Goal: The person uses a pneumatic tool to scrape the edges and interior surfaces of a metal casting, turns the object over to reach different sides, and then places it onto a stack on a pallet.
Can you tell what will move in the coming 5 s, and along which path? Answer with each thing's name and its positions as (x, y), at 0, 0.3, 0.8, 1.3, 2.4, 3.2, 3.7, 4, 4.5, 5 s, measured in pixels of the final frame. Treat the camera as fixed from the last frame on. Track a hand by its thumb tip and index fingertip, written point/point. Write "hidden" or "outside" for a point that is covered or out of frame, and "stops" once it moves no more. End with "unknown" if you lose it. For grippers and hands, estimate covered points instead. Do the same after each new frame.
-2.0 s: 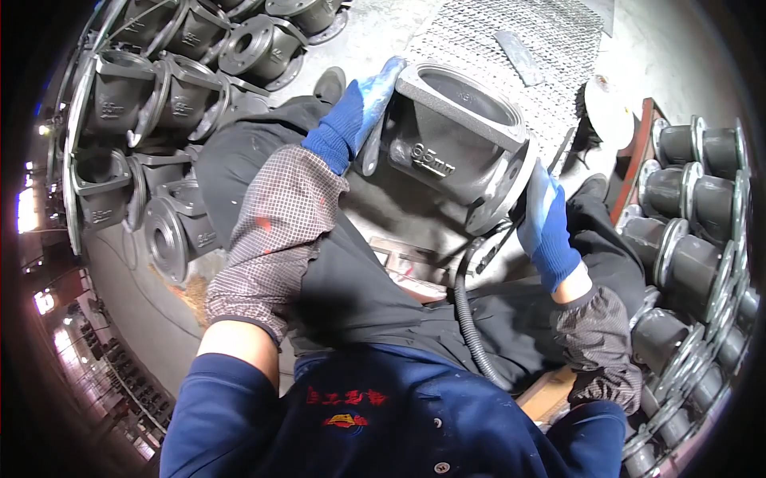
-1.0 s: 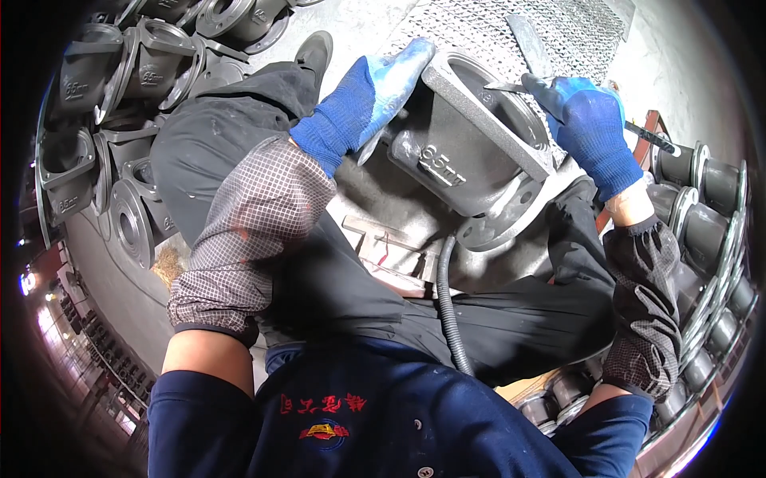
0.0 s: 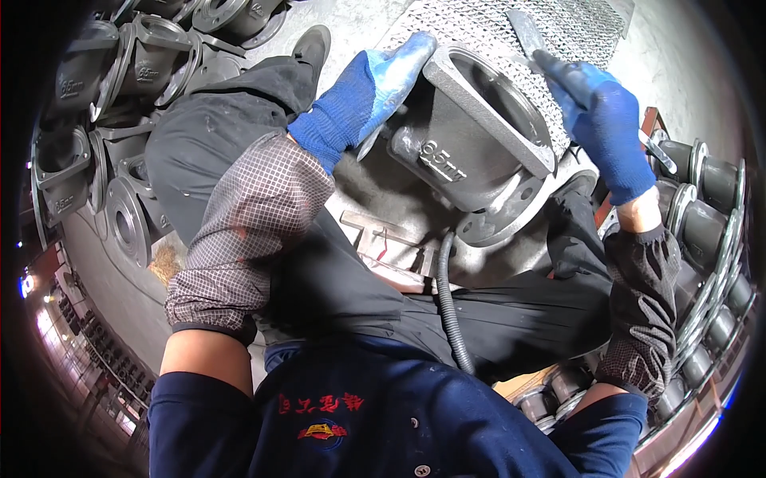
long thin metal scraper blade: (592, 105) (600, 128) (595, 126) (600, 123) (601, 125) (599, 102) (598, 117) (600, 117) (602, 118) (599, 108)
left hand: (413, 57)/(421, 45) (420, 56)/(427, 48) (417, 50)/(423, 49) (431, 41)/(428, 50) (437, 36)/(431, 43) (435, 40)/(434, 47) (434, 45)/(435, 48) (422, 53)/(427, 53) (426, 48)/(432, 48) (421, 55)/(431, 51)
right hand: (563, 78)/(541, 62) (582, 118)/(559, 88) (566, 109)/(548, 95) (569, 101)/(548, 91) (563, 111)/(548, 90) (567, 97)/(537, 76) (537, 99)/(557, 100) (553, 107)/(550, 92) (566, 109)/(543, 92) (567, 99)/(543, 89)

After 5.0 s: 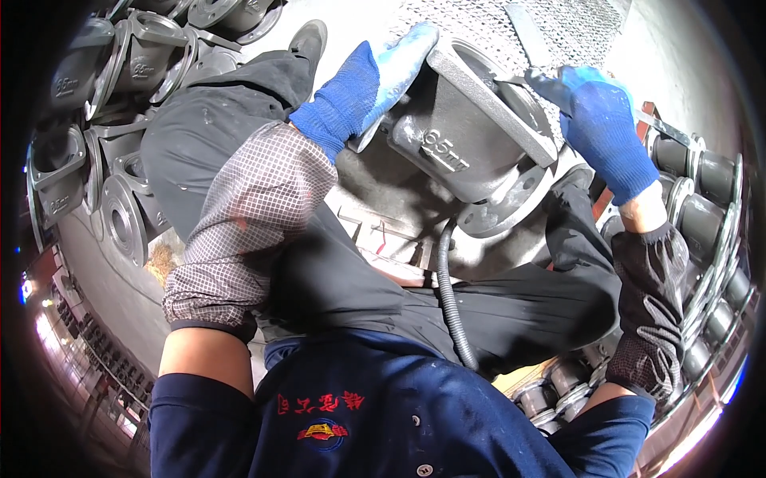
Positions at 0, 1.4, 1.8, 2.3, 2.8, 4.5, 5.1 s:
gray flanged metal valve casting: (467, 131) (469, 107) (478, 96) (477, 92) (468, 105) (484, 94) (476, 126)
long thin metal scraper blade: (598, 100) (598, 157) (540, 193) (532, 188) (520, 183) (530, 162) (525, 194)
left hand: (422, 47)/(431, 43) (425, 20)/(435, 25) (424, 8)/(457, 29) (416, 7)/(444, 33) (432, 57)/(453, 14) (477, 20)/(475, 1) (430, 68)/(455, 37)
right hand: (566, 92)/(542, 82) (596, 117)/(582, 106) (564, 149)/(543, 132) (556, 148)/(542, 131) (543, 145)/(519, 131) (561, 116)/(537, 99) (544, 151)/(523, 137)

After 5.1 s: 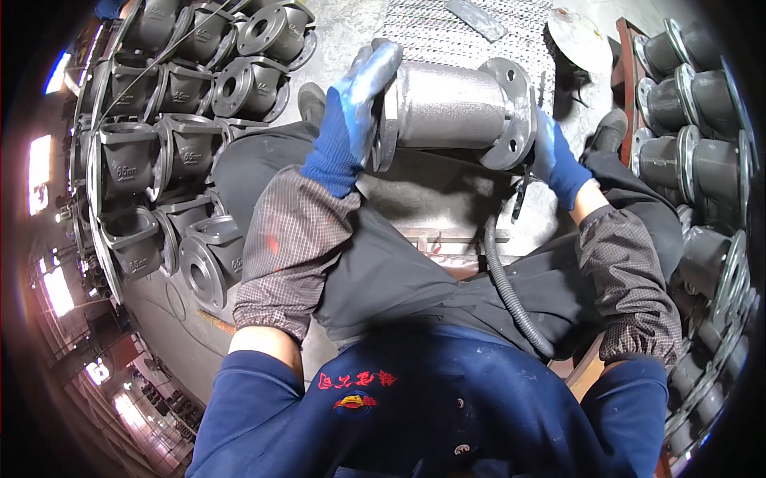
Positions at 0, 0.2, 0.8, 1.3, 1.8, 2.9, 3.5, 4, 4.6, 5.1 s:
gray flanged metal valve casting: (452, 108) (457, 113) (460, 117) (425, 90) (418, 78) (490, 84) (464, 123) (424, 125) (416, 93) (426, 92)
long thin metal scraper blade: (533, 149) (529, 162) (535, 155) (523, 107) (516, 107) (594, 109) (561, 113) (528, 110) hidden hidden
left hand: (387, 79)/(393, 51) (396, 108)/(406, 72) (431, 82)/(431, 50) (364, 20)/(370, 7) unknown
right hand: (525, 103)/(508, 103) (527, 120)/(509, 117) (535, 90)/(509, 89) (518, 56)/(501, 75) (503, 66)/(490, 79) (581, 83)/(562, 87) (546, 77)/(528, 81) (508, 72)/(495, 81) (490, 89)/(487, 61) (489, 99)/(489, 66)

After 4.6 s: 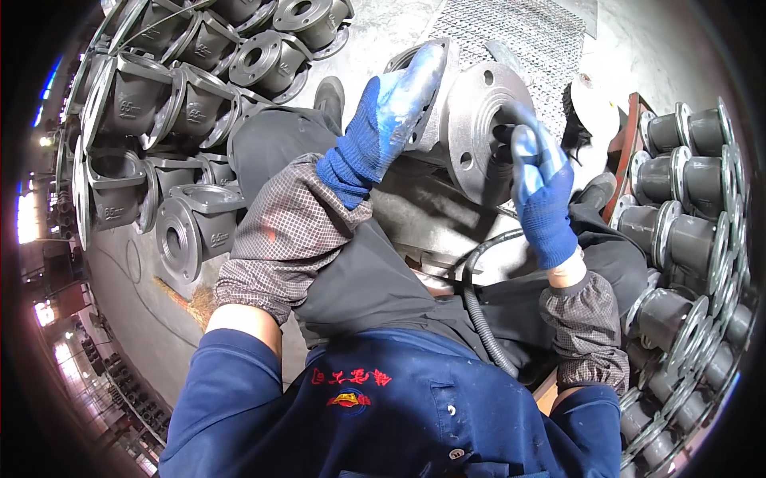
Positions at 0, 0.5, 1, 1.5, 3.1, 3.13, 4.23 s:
gray flanged metal valve casting: (461, 119) (467, 121) (459, 121) (475, 133) (479, 114) (482, 115) (448, 89)
long thin metal scraper blade: hidden hidden hidden (560, 152) (536, 250) (536, 254) (465, 258)
pneumatic pencil grinder with ribbed hose: (500, 238) (500, 238) (500, 238) (500, 238) (546, 216) (554, 217) (516, 163)
left hand: (434, 89)/(443, 55) (417, 73)/(444, 84) (392, 89)/(413, 90) (427, 80)/(421, 82) (527, 195)/(541, 170) (528, 193)/(542, 171) (527, 97)/(543, 125)
right hand: (520, 135)/(524, 109) (516, 142)/(524, 114) (531, 141)/(539, 116) (540, 144)/(526, 138) (546, 202)/(542, 202) (554, 196)/(546, 197) (521, 155)/(475, 183)

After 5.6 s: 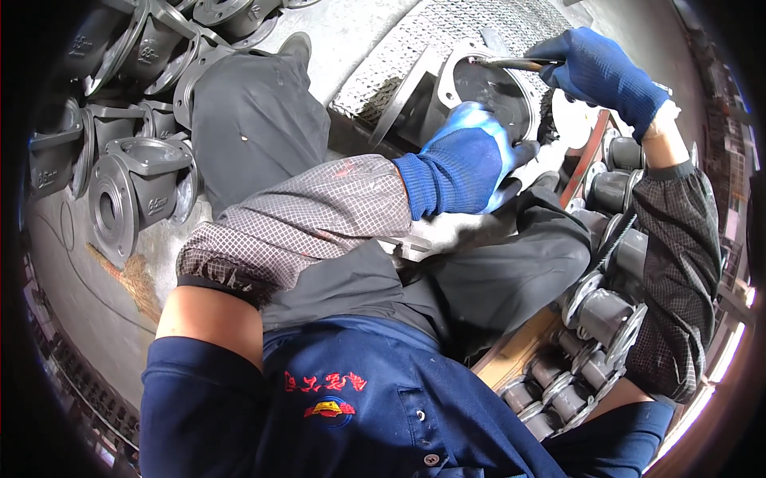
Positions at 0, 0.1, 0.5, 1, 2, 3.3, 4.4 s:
gray flanged metal valve casting: (461, 93) (460, 93) (460, 94) (461, 92) (457, 98) (460, 114) (427, 103)
long thin metal scraper blade: (563, 63) (562, 63) (561, 59) (561, 56) (569, 104) (578, 167) (524, 116)
pneumatic pencil grinder with ribbed hose: (545, 65) (544, 64) (537, 62) (538, 60) (535, 109) (541, 167) (505, 119)
left hand: (512, 182)/(525, 150) (513, 181)/(525, 149) (514, 184)/(526, 148) (512, 183)/(526, 149) (501, 200)/(522, 162) (405, 98)/(411, 84) (400, 75)/(395, 21)
right hand: (550, 68)/(536, 60) (550, 67)/(536, 59) (548, 63)/(532, 55) (549, 56)/(533, 49) (542, 104)/(528, 92) (553, 169)/(533, 162) (523, 135)/(497, 107)

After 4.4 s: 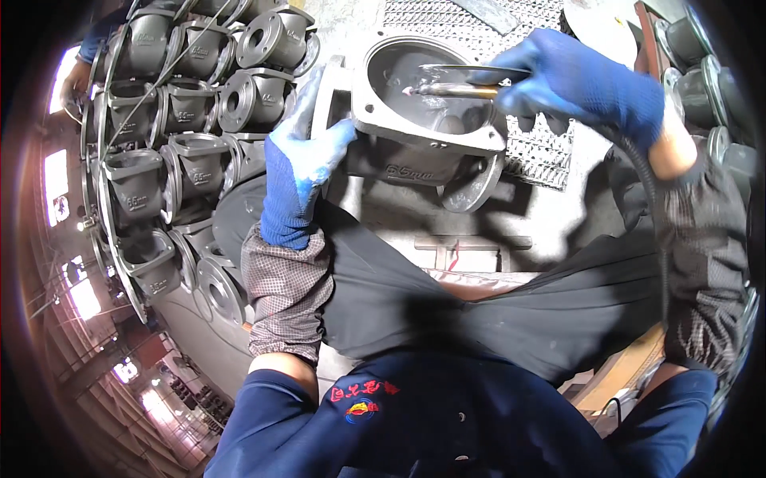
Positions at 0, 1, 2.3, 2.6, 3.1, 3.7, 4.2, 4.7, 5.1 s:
gray flanged metal valve casting: (419, 117) (452, 127) (437, 113) (456, 99) (448, 125) stops
long thin metal scraper blade: (515, 73) (536, 83) (434, 209) (431, 158) (623, 168) (561, 116) (569, 99) (568, 92) (574, 87)
pneumatic pencil grinder with ribbed hose: (491, 92) (534, 93) (410, 144) (443, 124) (556, 202) stops
left hand: (356, 119)/(328, 71) (408, 126)/(364, 61) (395, 117)/(390, 58) (392, 90)/(405, 55) (386, 102)/(375, 51) (386, 99)/(371, 47) (382, 100)/(382, 45) (393, 104)/(392, 41) (402, 108)/(396, 37)
right hand: (524, 98)/(482, 81) (551, 96)/(539, 90) (379, 188)/(390, 197) (442, 171)/(458, 162) (608, 154)/(601, 145) (556, 115)/(531, 87) (537, 99)/(511, 77) (523, 99)/(528, 87) (524, 96)/(527, 91)

